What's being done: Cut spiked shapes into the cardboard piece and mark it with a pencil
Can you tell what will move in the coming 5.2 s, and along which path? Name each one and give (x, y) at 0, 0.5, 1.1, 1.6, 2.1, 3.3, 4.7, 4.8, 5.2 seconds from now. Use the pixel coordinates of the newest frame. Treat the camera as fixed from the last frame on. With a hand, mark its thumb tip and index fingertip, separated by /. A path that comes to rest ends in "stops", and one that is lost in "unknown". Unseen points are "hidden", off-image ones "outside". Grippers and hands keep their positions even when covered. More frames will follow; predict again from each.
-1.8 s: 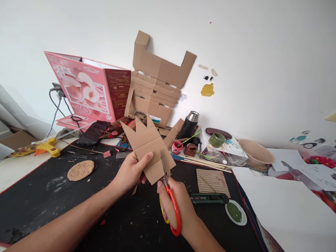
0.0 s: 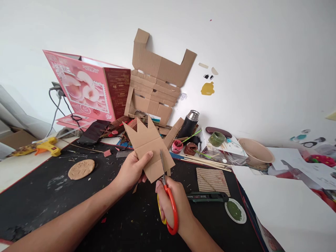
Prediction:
spiked cardboard piece: (150, 148) (149, 148) (152, 150) (152, 151) (153, 151) (163, 158) (149, 127) (152, 128) (153, 128)
scissors with red and yellow handles: (166, 193) (165, 193) (167, 193) (167, 194) (167, 194) (182, 181) (164, 189) stops
left hand: (155, 151)/(152, 160) (154, 151)/(152, 161) (156, 154)/(154, 164) (157, 154)/(154, 162) (157, 153)/(154, 161) (163, 162)/(159, 170) (138, 136)/(136, 146) (141, 139)/(139, 148) (140, 142)/(142, 147)
right hand: (154, 179)/(156, 192) (148, 186)/(153, 189) (152, 180)/(154, 191) (152, 180)/(153, 192) (152, 180)/(153, 190) (171, 165)/(169, 172) (157, 183)/(150, 185) stops

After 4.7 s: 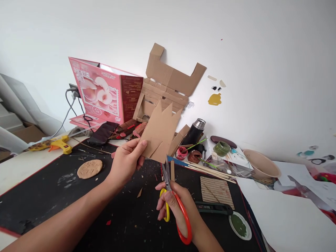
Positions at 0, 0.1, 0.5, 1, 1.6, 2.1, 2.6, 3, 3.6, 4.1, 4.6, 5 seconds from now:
spiked cardboard piece: (160, 133) (163, 135) (163, 135) (163, 135) (164, 136) (165, 137) (166, 138) (165, 138) (165, 138) (165, 139) (160, 135) (165, 138)
left hand: (149, 141)/(146, 151) (152, 145)/(149, 153) (151, 147)/(151, 152) (150, 147)/(151, 152) (152, 147)/(152, 152) (153, 149)/(152, 154) (155, 150)/(154, 154) (155, 149)/(155, 153) (156, 149)/(152, 155) (155, 148)/(151, 155) (154, 145)/(150, 151) (157, 148)/(151, 155)

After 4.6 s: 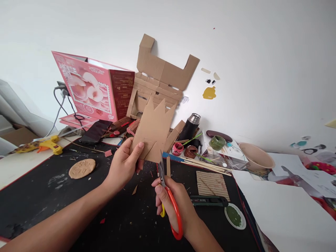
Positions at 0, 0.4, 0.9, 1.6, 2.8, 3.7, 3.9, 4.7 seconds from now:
spiked cardboard piece: (153, 130) (157, 134) (158, 134) (158, 134) (155, 136) stops
left hand: (146, 141)/(143, 148) (149, 144)/(143, 152) (149, 145)/(143, 153) (148, 145)/(143, 153) (149, 145)/(144, 155) (150, 148)/(145, 155) stops
right hand: (155, 185)/(152, 188) (155, 184)/(152, 188) (154, 183)/(152, 189) (155, 182)/(155, 193) (156, 181)/(156, 192) (156, 183)/(155, 190) (156, 182)/(157, 191) (159, 178)/(159, 194)

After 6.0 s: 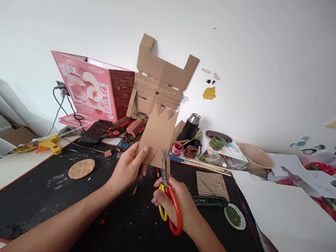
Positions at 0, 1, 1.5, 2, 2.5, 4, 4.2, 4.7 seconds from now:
spiked cardboard piece: (158, 138) (161, 141) (161, 142) (161, 142) (160, 142) (164, 144) stops
left hand: (152, 146)/(148, 154) (153, 149)/(150, 157) (154, 150)/(151, 159) (154, 151)/(152, 159) (155, 151)/(152, 158) (158, 154)/(156, 161) stops
right hand: (152, 190)/(155, 187) (159, 189)/(154, 183) (159, 179)/(159, 190) (160, 178)/(160, 193) (162, 177)/(162, 193) (158, 180)/(159, 189) (159, 179)/(159, 189) (161, 177)/(161, 191)

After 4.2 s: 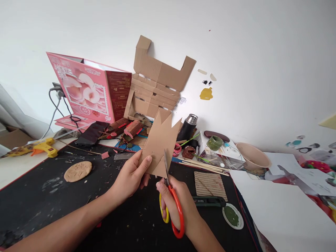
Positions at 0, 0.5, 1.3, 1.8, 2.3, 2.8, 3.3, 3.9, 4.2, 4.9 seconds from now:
right hand: (156, 180)/(157, 190) (159, 179)/(159, 192) (159, 178)/(161, 192) (158, 181)/(161, 192) (159, 179)/(159, 191) (156, 180)/(158, 192) (148, 191)/(154, 189) (154, 181)/(154, 189) stops

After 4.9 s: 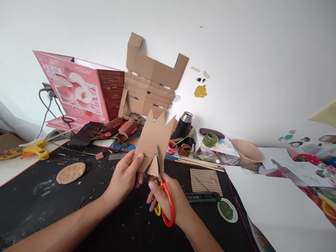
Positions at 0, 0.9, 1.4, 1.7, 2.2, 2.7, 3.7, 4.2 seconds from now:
spiked cardboard piece: (154, 143) (140, 131) (167, 158) (172, 158) (173, 158) (172, 159) (173, 159) (179, 154)
scissors with red and yellow handles: (162, 188) (171, 179) (179, 176) (182, 174) (182, 176) (180, 180) (185, 181) (193, 177)
left hand: (145, 152)/(145, 160) (135, 140)/(131, 150) (156, 160)/(153, 169) (160, 171)/(155, 174) (162, 177)/(148, 189) (158, 179)/(146, 187) (157, 177)/(148, 181) (157, 169)/(150, 175)
right hand: (148, 180)/(148, 185) (162, 167)/(159, 175) (172, 162)/(169, 173) (177, 160)/(174, 172) (176, 161)/(173, 171) (176, 163)/(173, 172) (178, 163)/(174, 168) (184, 158)/(185, 180)

